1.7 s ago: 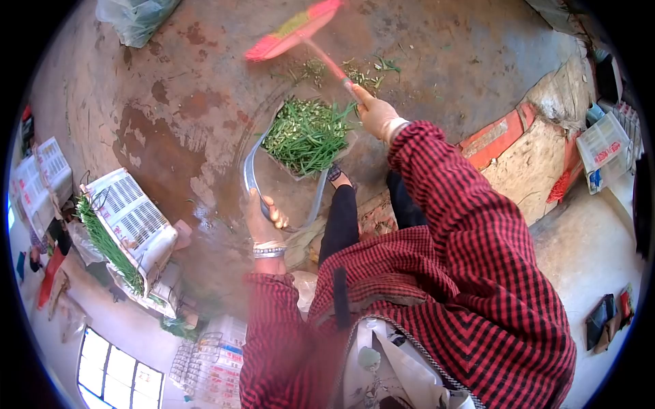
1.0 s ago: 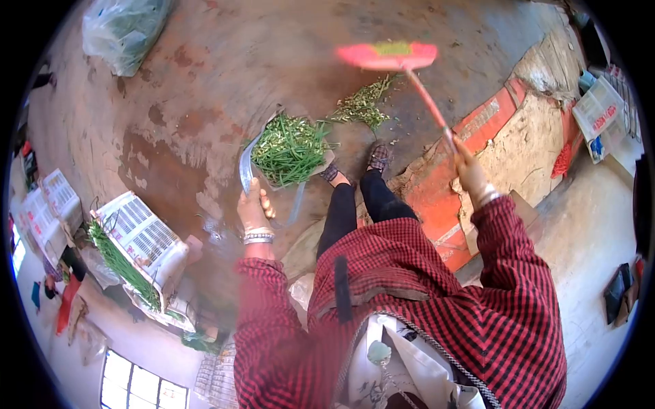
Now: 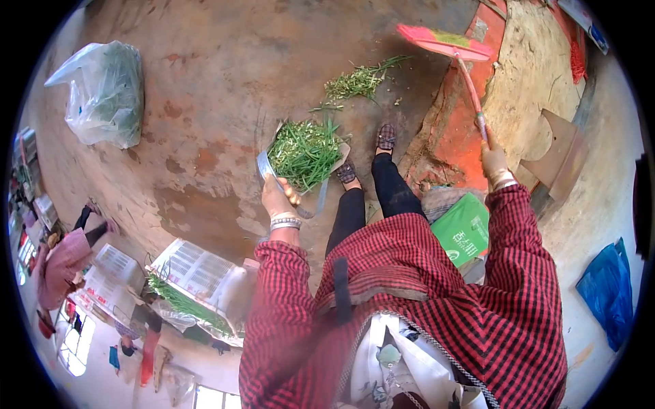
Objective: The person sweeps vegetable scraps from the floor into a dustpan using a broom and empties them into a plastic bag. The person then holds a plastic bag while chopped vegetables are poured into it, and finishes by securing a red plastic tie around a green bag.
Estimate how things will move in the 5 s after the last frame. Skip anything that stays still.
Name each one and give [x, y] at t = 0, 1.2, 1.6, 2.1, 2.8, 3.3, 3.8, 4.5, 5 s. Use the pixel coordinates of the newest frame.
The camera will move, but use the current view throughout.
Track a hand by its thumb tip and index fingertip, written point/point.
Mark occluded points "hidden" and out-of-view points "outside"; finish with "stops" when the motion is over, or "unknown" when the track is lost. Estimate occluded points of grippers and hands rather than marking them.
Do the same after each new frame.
pink broom: [463, 67] [412, 63] [354, 138] [363, 96] [355, 102] [242, 147] [269, 192] [331, 76] [393, 114]
metal dustpan with loop handle: [304, 158] [327, 116] [315, 129] [301, 150] [253, 213] [271, 235] [292, 268] [271, 217] [303, 160]
pile of green vegetable scraps: [305, 153] [331, 106] [313, 100] [306, 142] [254, 206] [268, 224] [290, 263] [271, 212] [306, 154]
left hand: [266, 175]/[282, 181] [292, 108]/[311, 113] [289, 119]/[308, 125] [257, 191]/[277, 198] [229, 260]/[241, 261] [255, 328]/[270, 331] [286, 325]/[297, 328] [262, 253]/[272, 259] [276, 190]/[283, 201]
right hand: [483, 142]/[485, 126] [441, 137]/[444, 113] [409, 216]/[409, 188] [448, 196]/[443, 163] [433, 172]/[428, 152] [344, 162]/[324, 145] [353, 180]/[336, 175] [440, 142]/[431, 121] [454, 202]/[453, 183]

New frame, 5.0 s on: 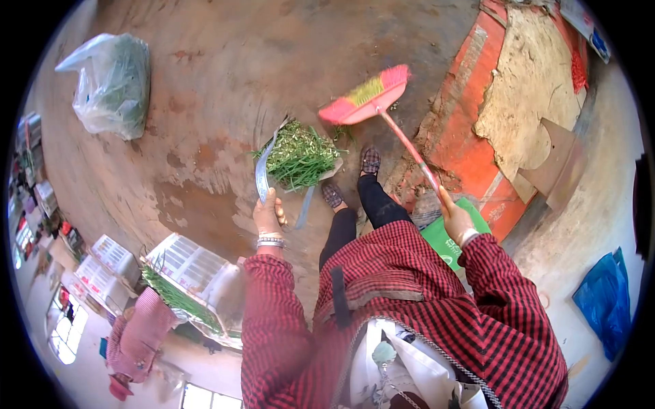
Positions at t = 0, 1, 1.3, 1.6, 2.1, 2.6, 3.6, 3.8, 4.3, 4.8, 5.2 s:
pink broom: [387, 119] [397, 164] [375, 177] [417, 124] [364, 189] [361, 84] [108, 8] [118, 13] [107, 23] [116, 12] [116, 12]
metal dustpan with loop handle: [297, 161] [332, 160] [327, 162] [340, 158] [311, 176] [178, 254] [29, 228] [30, 209] [28, 181] [75, 131] [50, 146]
large translucent plastic bag: [111, 86] [111, 86] [111, 86] [111, 86] [111, 86] [111, 86] [111, 86] [111, 86] [111, 86] [101, 93] [72, 110]
pile of green vegetable scraps: [300, 155] [338, 154] [332, 164] [346, 153] [314, 174] [173, 244] [27, 224] [29, 204] [27, 180] [75, 131] [50, 144]
left hand: [269, 189]/[275, 201] [319, 145]/[322, 159] [317, 146]/[318, 159] [317, 145]/[320, 159] [264, 178]/[278, 189] [158, 265]/[169, 270] [37, 247]/[35, 250] [36, 222]/[33, 225] [30, 201]/[27, 204] [55, 175]/[54, 174] [38, 181]/[33, 183]
right hand: [446, 207]/[445, 187] [396, 257]/[410, 242] [397, 279]/[406, 261] [419, 223]/[429, 206] [399, 294]/[406, 274] [382, 271]/[395, 237] unknown

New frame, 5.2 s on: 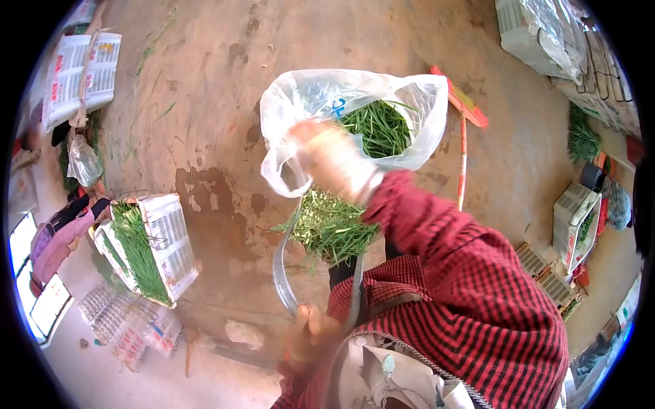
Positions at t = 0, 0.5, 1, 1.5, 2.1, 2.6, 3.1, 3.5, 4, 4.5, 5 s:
metal dustpan with loop handle: [332, 231] [348, 238] [377, 228] [404, 210] [394, 205] [409, 148] [387, 182] [395, 176] [390, 139] [359, 154] [362, 149]
large translucent plastic bag: [353, 123] [348, 123] [353, 115] [352, 115] [357, 141] [321, 120] [356, 141] [350, 143] [342, 160] [333, 145] [346, 141]
pile of green vegetable scraps: [333, 227] [343, 220] [348, 203] [366, 180] [361, 189] [361, 147] [378, 182] [382, 176] [386, 150] [365, 157] [372, 130]
left hand: [301, 309]/[313, 331] [289, 332]/[305, 362] [288, 332]/[309, 368] [328, 289]/[347, 333] [305, 187]/[325, 225] [441, 113]/[466, 129] [357, 93]/[360, 130] [320, 145]/[321, 145] [299, 248]/[301, 241] [332, 169]/[309, 170] [334, 174]/[306, 183]
right hand: [309, 161]/[298, 142] [417, 119]/[436, 108] [432, 151]/[429, 154] [439, 159]/[435, 152] [432, 229]/[431, 210] [436, 179]/[442, 162] [433, 210]/[434, 205] [453, 195]/[447, 190] [437, 145]/[438, 134] [417, 164]/[413, 150] [453, 114]/[450, 111]

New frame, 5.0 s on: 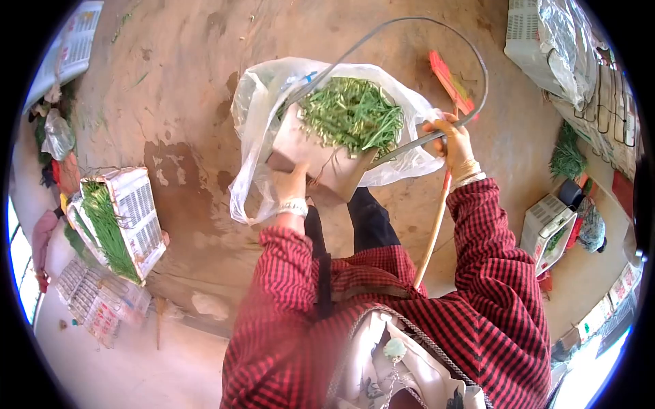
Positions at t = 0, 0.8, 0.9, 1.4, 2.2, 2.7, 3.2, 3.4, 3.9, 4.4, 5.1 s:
pink broom: [455, 104] [455, 104] [455, 104] [432, 90] [277, 245] [266, 261] [243, 255] [241, 245] [243, 239] stops
metal dustpan with loop handle: [336, 143] [304, 206] [302, 211] [278, 299] [364, 323] [365, 304] [331, 313] [320, 314] [285, 307] [275, 326] [285, 308]
large translucent plastic bag: [322, 123] [317, 130] [294, 134] stops
pile of green vegetable scraps: [351, 116] [341, 139] [340, 142] [333, 157] stops
left hand: [304, 164]/[274, 169] [297, 231]/[323, 227] [287, 248]/[310, 253] [291, 320]/[301, 321] [373, 331]/[375, 327] [378, 312]/[378, 311] [325, 315]/[324, 312] [303, 305]/[304, 301] [254, 292]/[258, 286] [278, 326]/[284, 325] [280, 294]/[288, 289]
right hand: [441, 121]/[438, 116] [373, 258]/[362, 230] [409, 231]/[407, 200] [425, 178]/[425, 182] [321, 278]/[311, 268] [295, 295]/[291, 285] [267, 301]/[272, 296] [263, 296]/[267, 291] [262, 292]/[265, 286] [266, 292]/[269, 288] [281, 297]/[284, 291]

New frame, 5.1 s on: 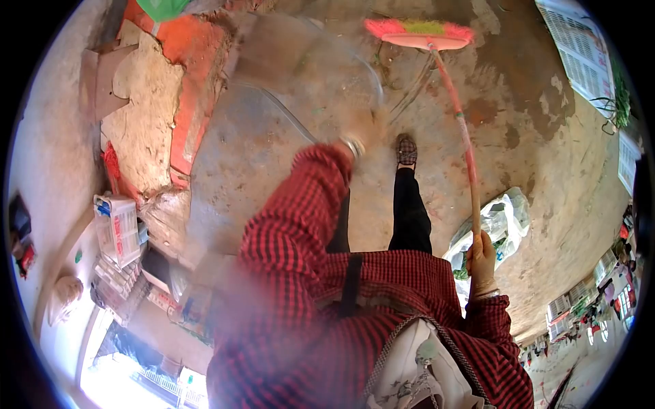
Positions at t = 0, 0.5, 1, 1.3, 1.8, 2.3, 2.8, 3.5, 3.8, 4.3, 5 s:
pink broom: [440, 63] [360, 5] [367, 125] [399, 143] [507, 87] [419, 222] [423, 292] [394, 256] [363, 243] [365, 222] [370, 262]
metal dustpan with loop handle: [287, 59] [315, 122] [224, 177] [225, 114] [354, 87] [352, 176] [317, 205] [312, 199] [316, 199] [314, 202] [302, 203]
left hand: [384, 110]/[372, 125] [342, 191]/[334, 207] [230, 193]/[239, 210] [248, 122]/[252, 143] [368, 135]/[354, 157] [324, 152]/[315, 172] [276, 183]/[277, 197] [292, 168]/[290, 185] [304, 166]/[305, 181] [307, 168]/[306, 183] [283, 169]/[282, 189]
right hand: [478, 236]/[473, 233] [432, 147]/[433, 124] [434, 287]/[438, 266] [437, 319]/[442, 305] [476, 208]/[483, 192] [358, 324]/[367, 317] [352, 325]/[358, 321] [311, 304]/[327, 302] [301, 321]/[313, 313] [301, 298]/[316, 290] [296, 316]/[311, 312]

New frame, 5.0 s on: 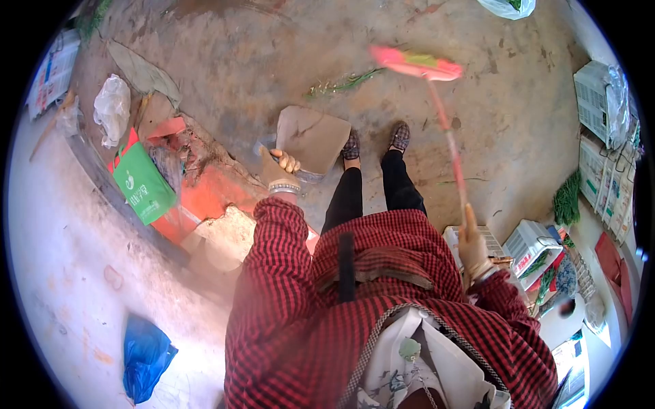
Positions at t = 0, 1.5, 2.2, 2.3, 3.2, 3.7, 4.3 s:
pink broom: [433, 90] [514, 131] [559, 149] [563, 150] hidden hidden hidden
metal dustpan with loop handle: [310, 141] [366, 121] hidden hidden hidden hidden hidden
left hand: [260, 148]/[277, 155] [309, 109]/[333, 132] unknown
right hand: [463, 230]/[471, 206] [502, 242]/[498, 240] [548, 219]/[539, 221] [557, 213]/[547, 215] [622, 141]/[615, 139] unknown

